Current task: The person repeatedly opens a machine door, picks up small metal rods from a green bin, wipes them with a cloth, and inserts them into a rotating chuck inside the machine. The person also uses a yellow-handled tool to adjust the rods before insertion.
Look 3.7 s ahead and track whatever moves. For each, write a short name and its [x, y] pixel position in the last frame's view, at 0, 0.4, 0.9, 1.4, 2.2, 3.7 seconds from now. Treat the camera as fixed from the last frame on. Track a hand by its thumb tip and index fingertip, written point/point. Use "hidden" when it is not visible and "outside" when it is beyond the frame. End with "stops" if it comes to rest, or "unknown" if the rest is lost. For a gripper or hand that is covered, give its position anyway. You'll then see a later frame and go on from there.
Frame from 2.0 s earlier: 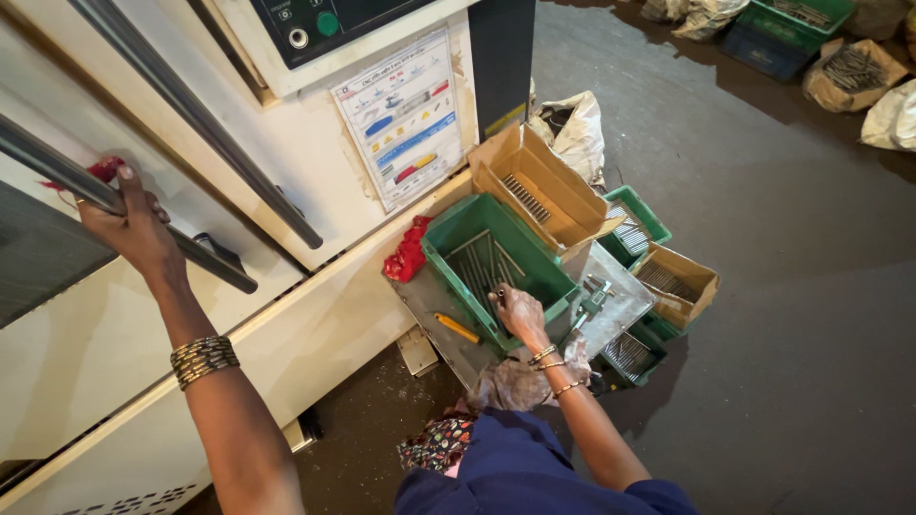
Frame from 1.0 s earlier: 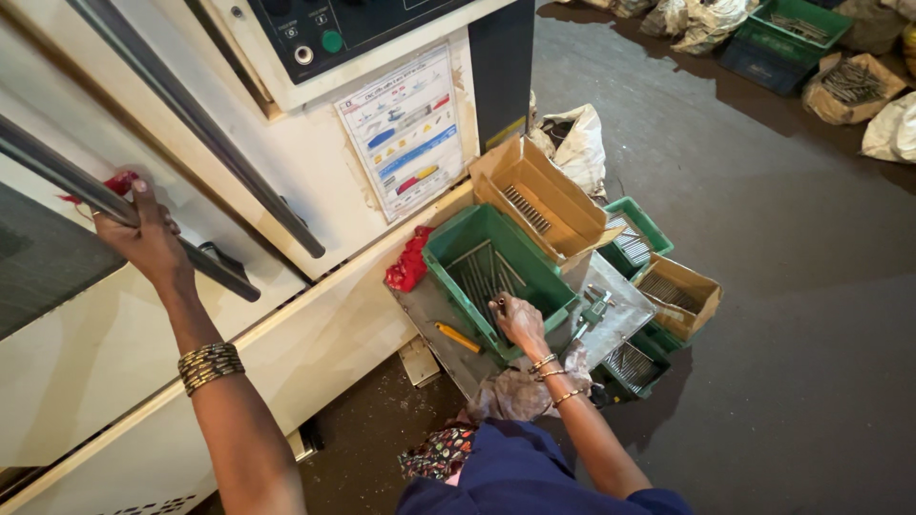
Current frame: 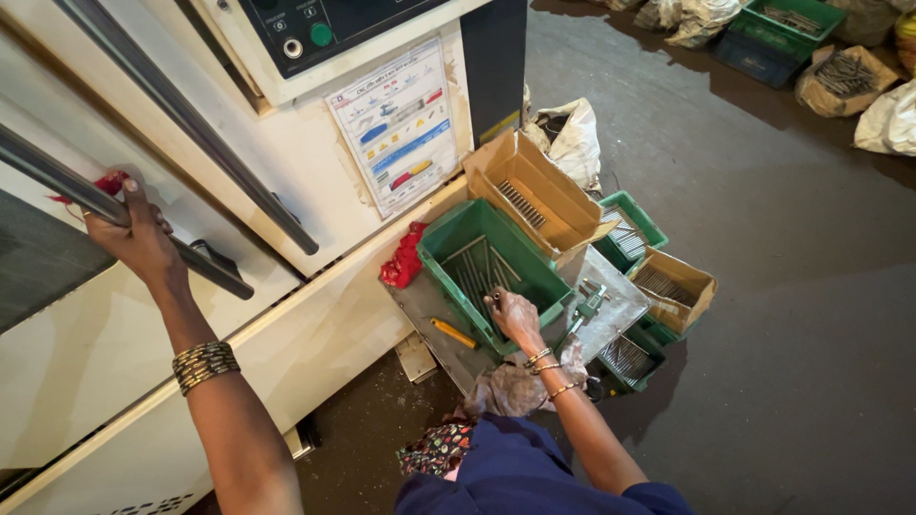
sliding machine door with window and bar handle: [86, 257] [82, 263] [86, 263] [82, 261] [77, 261] [63, 265]
small metal rod: [494, 300] [492, 303] [493, 304] [491, 303] [489, 304] [477, 290]
left hand: [122, 152]/[116, 160] [121, 162]/[112, 166] [128, 163]/[117, 169] [124, 161]/[114, 170] [121, 165]/[111, 168] [52, 186]/[26, 206]

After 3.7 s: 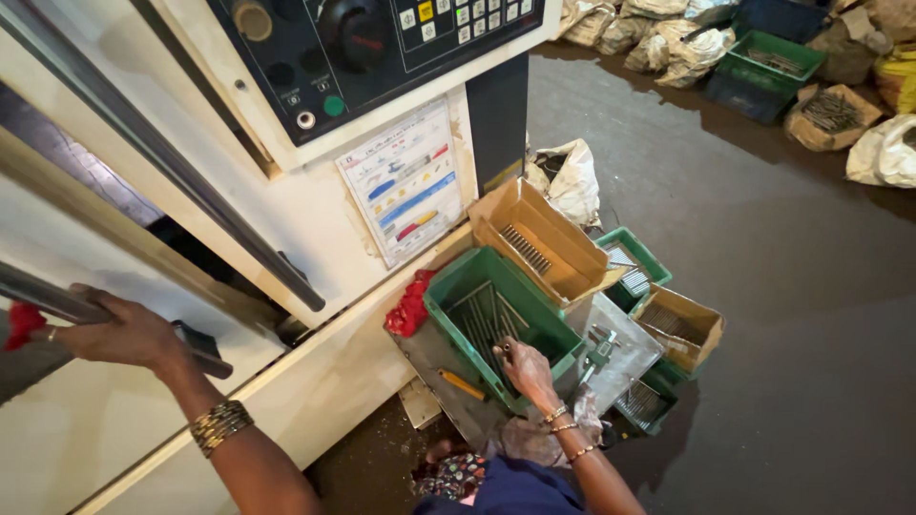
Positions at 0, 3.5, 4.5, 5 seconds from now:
sliding machine door with window and bar handle: [64, 358] hidden outside outside
small metal rod: [502, 351] [482, 376] [479, 373] [475, 371]
right hand: [492, 347]/[500, 344] [464, 366]/[482, 367] [461, 362]/[477, 356] [458, 361]/[467, 354]

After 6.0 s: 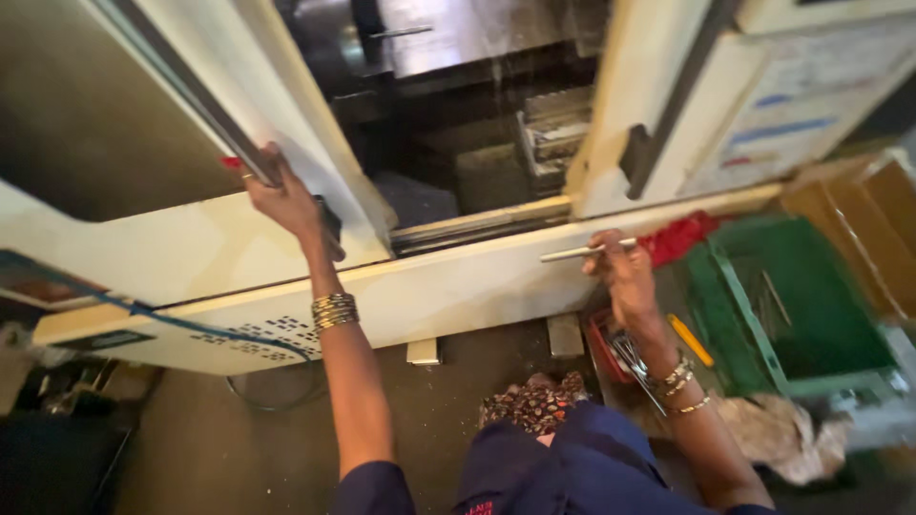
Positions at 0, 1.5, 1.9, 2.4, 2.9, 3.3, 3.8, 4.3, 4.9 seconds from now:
sliding machine door with window and bar handle: [179, 157] [186, 123] [188, 129] [192, 132] [193, 132] [193, 131] [193, 128] [185, 137] [258, 191]
small metal rod: [587, 250] [445, 13] [443, 5] outside outside outside outside [390, 26] [390, 26]
small metal rod: [402, 31] [424, 8] [422, 9] [463, 7] [438, 11] [438, 16] [431, 14] [428, 106] [774, 125]
left hand: [265, 133]/[270, 146] [319, 111]/[315, 119] [320, 112]/[315, 119] [319, 113]/[314, 119] [319, 107]/[316, 115] [318, 106]/[318, 116] [317, 108]/[316, 114] [307, 145]/[305, 149] [286, 154]/[292, 170]
right hand: [613, 235]/[592, 243] outside outside outside [421, 4]/outside [425, 20]/outside [417, 17]/outside [413, 108]/[411, 81] [752, 116]/[817, 66]

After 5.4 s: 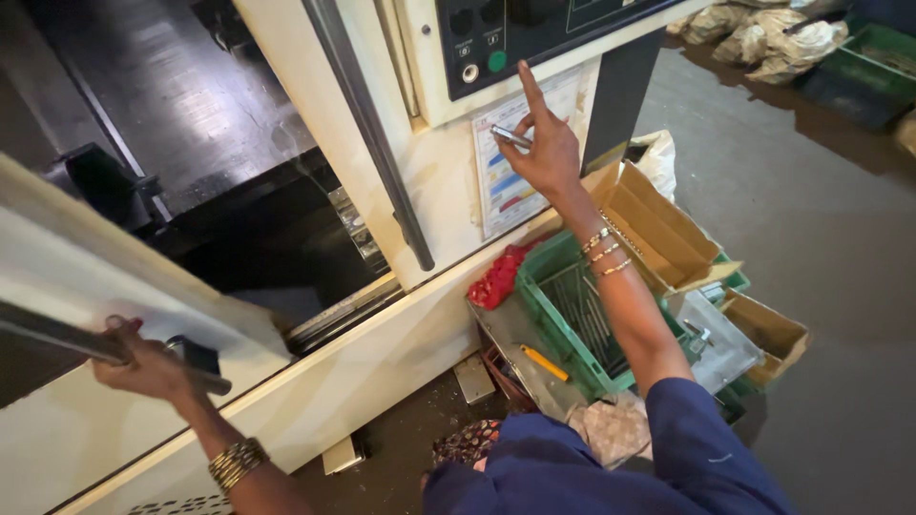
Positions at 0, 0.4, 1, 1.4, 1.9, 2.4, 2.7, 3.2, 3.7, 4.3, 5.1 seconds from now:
sliding machine door with window and bar handle: [86, 351] [117, 313] [203, 264] [244, 244] [242, 243] [196, 248] stops
small metal rod: [511, 137] [542, 130] [512, 129] [512, 282] [498, 327] [434, 390] [410, 406] [400, 413] [420, 387] [434, 395] [426, 398]
left hand: [97, 303]/[117, 316] [196, 258]/[212, 274] [295, 227]/[301, 238] [356, 207]/[361, 219] [354, 219]/[342, 217] [449, 385]/[430, 352] [416, 404]/[402, 380] [402, 407]/[380, 389] [429, 416]/[423, 392] [433, 427]/[414, 395] [423, 418]/[391, 390]
right hand: [501, 139]/[528, 66] [528, 136]/[550, 59] [514, 140]/[526, 58] [508, 292]/[511, 285] [498, 340]/[498, 330] [439, 394]/[432, 370] [420, 412]/[417, 386] [420, 417]/[416, 404] [412, 414]/[415, 375] [424, 391]/[429, 390] [418, 414]/[416, 391]

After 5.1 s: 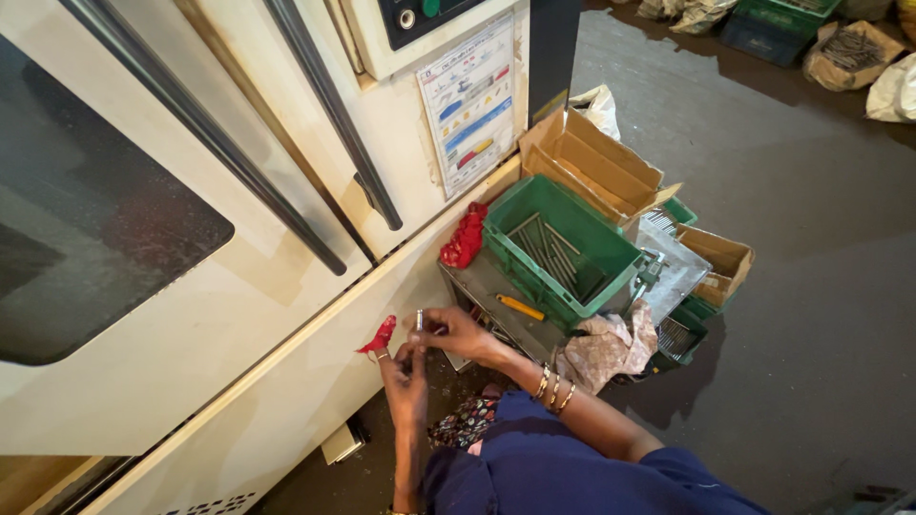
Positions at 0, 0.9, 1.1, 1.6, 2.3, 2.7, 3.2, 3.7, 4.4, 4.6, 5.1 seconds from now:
left hand: [420, 345]/[385, 326] [425, 355]/[391, 334] [421, 359]/[377, 340] [418, 359]/[383, 341] [428, 353]/[403, 333] [422, 352]/[400, 334] [430, 356]/[404, 338] [427, 355]/[414, 346] [421, 344]/[389, 322] [419, 347]/[384, 324] [416, 346]/[382, 327]
right hand: [415, 340]/[409, 322] [417, 331]/[413, 329] [413, 350]/[416, 311] [416, 346]/[413, 308] [421, 326]/[416, 314] [416, 341]/[412, 323] [424, 339]/[418, 316] [430, 321]/[429, 300] [417, 332]/[413, 310] [411, 342]/[409, 318] [410, 326]/[414, 301]

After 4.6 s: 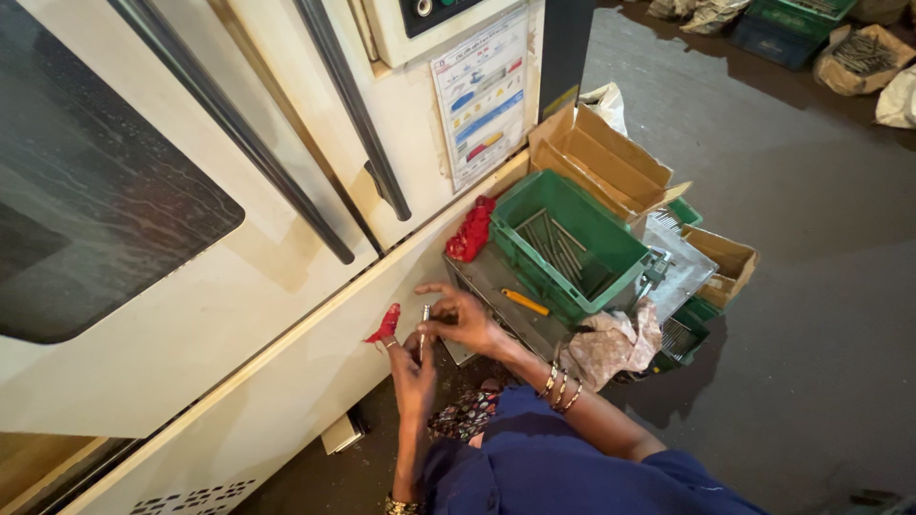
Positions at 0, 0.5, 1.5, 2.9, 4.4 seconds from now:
small metal rod: [424, 325] [419, 321] [431, 313] [415, 307] [427, 310]
yellow-handled tool: [525, 302] [525, 302] [525, 302] [525, 302] [503, 281]
left hand: [427, 335]/[392, 311] [423, 334]/[390, 314] [431, 330]/[410, 317] [423, 319]/[382, 299] [426, 318]/[416, 302]
right hand: [419, 330]/[418, 306] [419, 314]/[423, 289] [430, 307]/[449, 278] [432, 256]/[420, 244] [493, 276]/[490, 258]

